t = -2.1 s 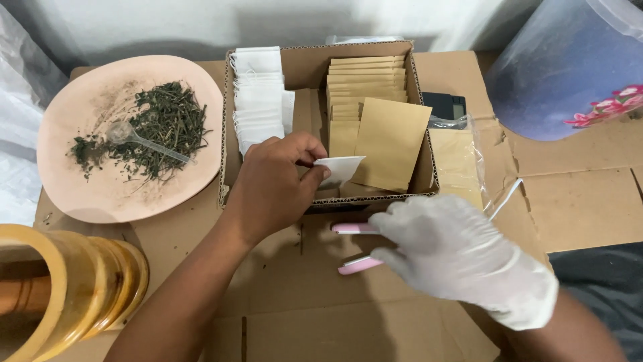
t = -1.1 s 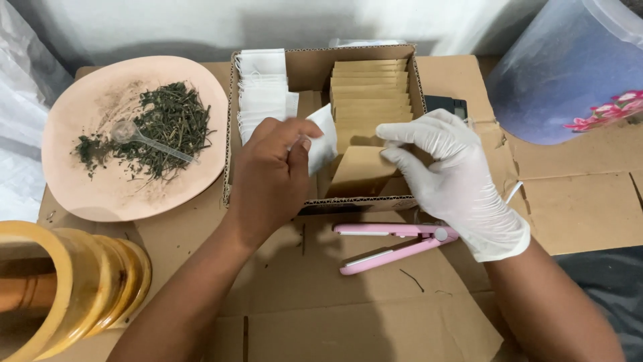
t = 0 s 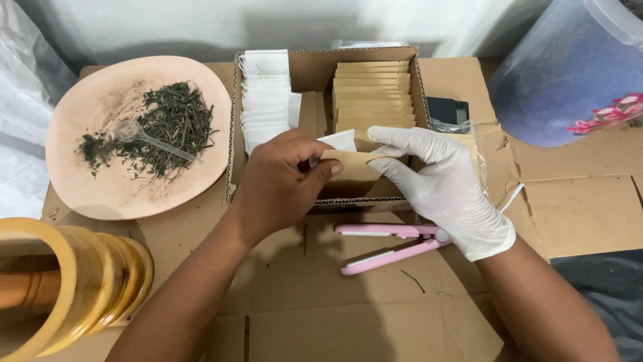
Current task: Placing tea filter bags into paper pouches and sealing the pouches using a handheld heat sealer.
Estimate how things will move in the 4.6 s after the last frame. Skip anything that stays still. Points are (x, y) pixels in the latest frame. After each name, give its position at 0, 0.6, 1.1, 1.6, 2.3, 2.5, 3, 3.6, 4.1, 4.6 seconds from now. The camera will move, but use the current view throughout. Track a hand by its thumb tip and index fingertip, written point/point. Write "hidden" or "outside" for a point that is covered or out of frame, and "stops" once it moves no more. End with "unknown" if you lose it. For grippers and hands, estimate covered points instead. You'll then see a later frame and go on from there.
white tea filter bag: (339, 143) (335, 136) (348, 143) (344, 144) (351, 147) (349, 144) (346, 140) (351, 148) hidden hidden
left hand: (336, 164)/(335, 160) (337, 167)/(336, 144) (336, 158)/(350, 148) (335, 174)/(341, 158) (335, 171)/(342, 159) (331, 169)/(340, 161) (332, 167)/(344, 153) (329, 166)/(343, 164) (329, 172)/(337, 169) (333, 173)/(332, 154)
right hand: (375, 163)/(373, 131) (372, 163)/(370, 141) (374, 160)/(364, 147) (370, 161)/(360, 149) (372, 160)/(365, 156) (373, 160)/(366, 156) (370, 160)/(363, 151) (369, 160)/(358, 152) (370, 163)/(364, 154) (370, 160)/(365, 149)

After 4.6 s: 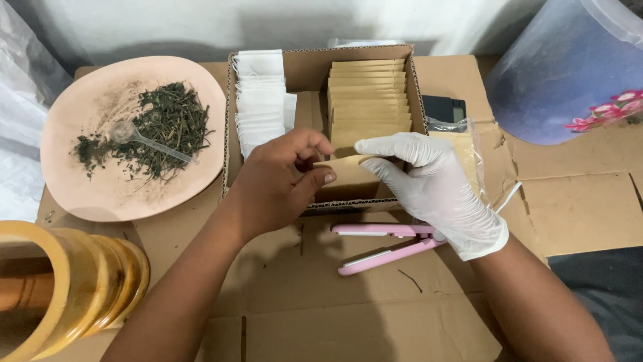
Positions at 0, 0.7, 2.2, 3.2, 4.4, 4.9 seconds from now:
left hand: (328, 173)/(327, 154) (329, 174)/(340, 146) (325, 163)/(337, 167) (327, 172)/(334, 174) (327, 175)/(350, 155) (322, 172)/(349, 153)
right hand: (365, 160)/(360, 149) (369, 161)/(368, 142) (366, 166)/(360, 154) (367, 166)/(356, 169) (366, 175)/(360, 170) (368, 166)/(361, 164)

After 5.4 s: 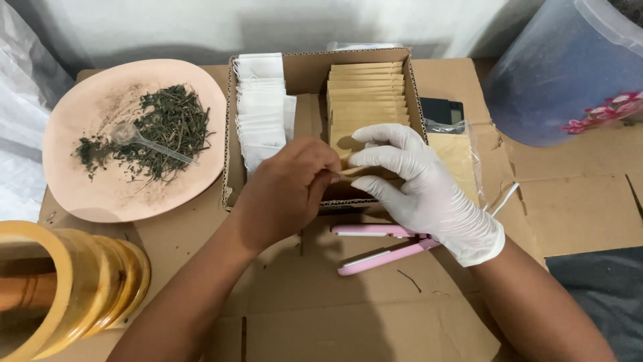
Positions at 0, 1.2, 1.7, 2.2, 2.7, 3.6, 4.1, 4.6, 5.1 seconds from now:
white tea filter bag: hidden hidden hidden hidden hidden hidden (384, 168) (410, 103) (382, 167)
brown paper pouch: (350, 179) (344, 160) (344, 158) (339, 165) (348, 171) (346, 170) (340, 167) (342, 172) (333, 176)
left hand: (328, 171)/(337, 174) (313, 178)/(331, 125) (307, 176)/(329, 136) (311, 173)/(343, 148) (313, 171)/(334, 156) (321, 165)/(325, 148) (315, 161)/(318, 144) (312, 156)/(331, 150) (320, 158)/(327, 156)
right hand: (358, 179)/(353, 168) (358, 156)/(358, 156) (359, 164)/(353, 163) (349, 168)/(342, 164) (367, 131)/(360, 114) (365, 197)/(344, 180) (367, 182)/(362, 175) (416, 99)/(422, 82) (366, 162)/(368, 120)

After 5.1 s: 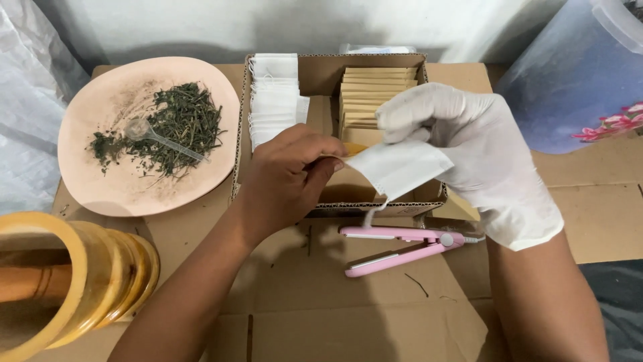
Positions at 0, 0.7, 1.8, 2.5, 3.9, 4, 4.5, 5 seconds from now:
white tea filter bag: (398, 168) (373, 119) (370, 141) (378, 131) (379, 127) (381, 130) (389, 124) (388, 123)
brown paper pouch: (347, 176) (352, 174) (351, 178) (350, 169) (351, 158) (352, 160) (358, 156) (357, 152)
left hand: (334, 158)/(341, 156) (339, 155)/(340, 157) (345, 161)/(339, 164) (333, 176)/(338, 154) (328, 175)/(341, 153) (329, 175)/(342, 154) (330, 181)/(345, 151) (344, 186)/(349, 138)
right hand: (382, 163)/(385, 121) (362, 135)/(376, 116) (361, 151)/(356, 123) (366, 149)/(364, 100) (360, 159)/(352, 107) (361, 163)/(350, 105) (378, 155)/(365, 81) (372, 151)/(365, 83)

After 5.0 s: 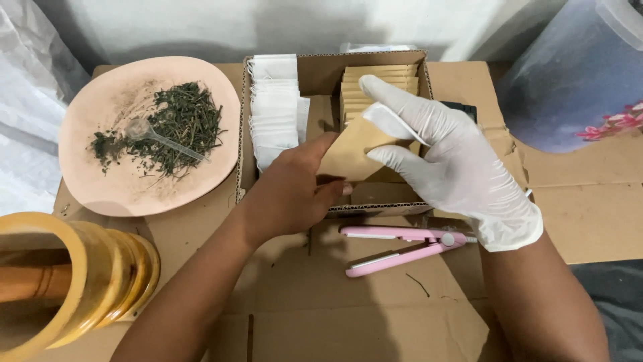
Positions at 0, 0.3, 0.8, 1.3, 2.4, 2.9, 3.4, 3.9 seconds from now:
white tea filter bag: (389, 123) (382, 133) (366, 148) (376, 140) (381, 149) (374, 155) (365, 149) (350, 148)
brown paper pouch: (358, 152) (358, 159) (356, 170) (357, 163) stops
left hand: (345, 186)/(350, 138) (348, 171)/(329, 170) (343, 166)/(333, 159) (340, 163)/(333, 168) (342, 163)/(326, 167) (340, 165)/(333, 166) (340, 161)/(332, 167) (338, 161)/(320, 171)
right hand: (373, 152)/(365, 83) (368, 155)/(357, 125) (362, 154)/(352, 122) (368, 149)/(365, 111) (374, 159)/(358, 106) (386, 154)/(358, 108) (367, 165)/(354, 98) (372, 146)/(353, 113)

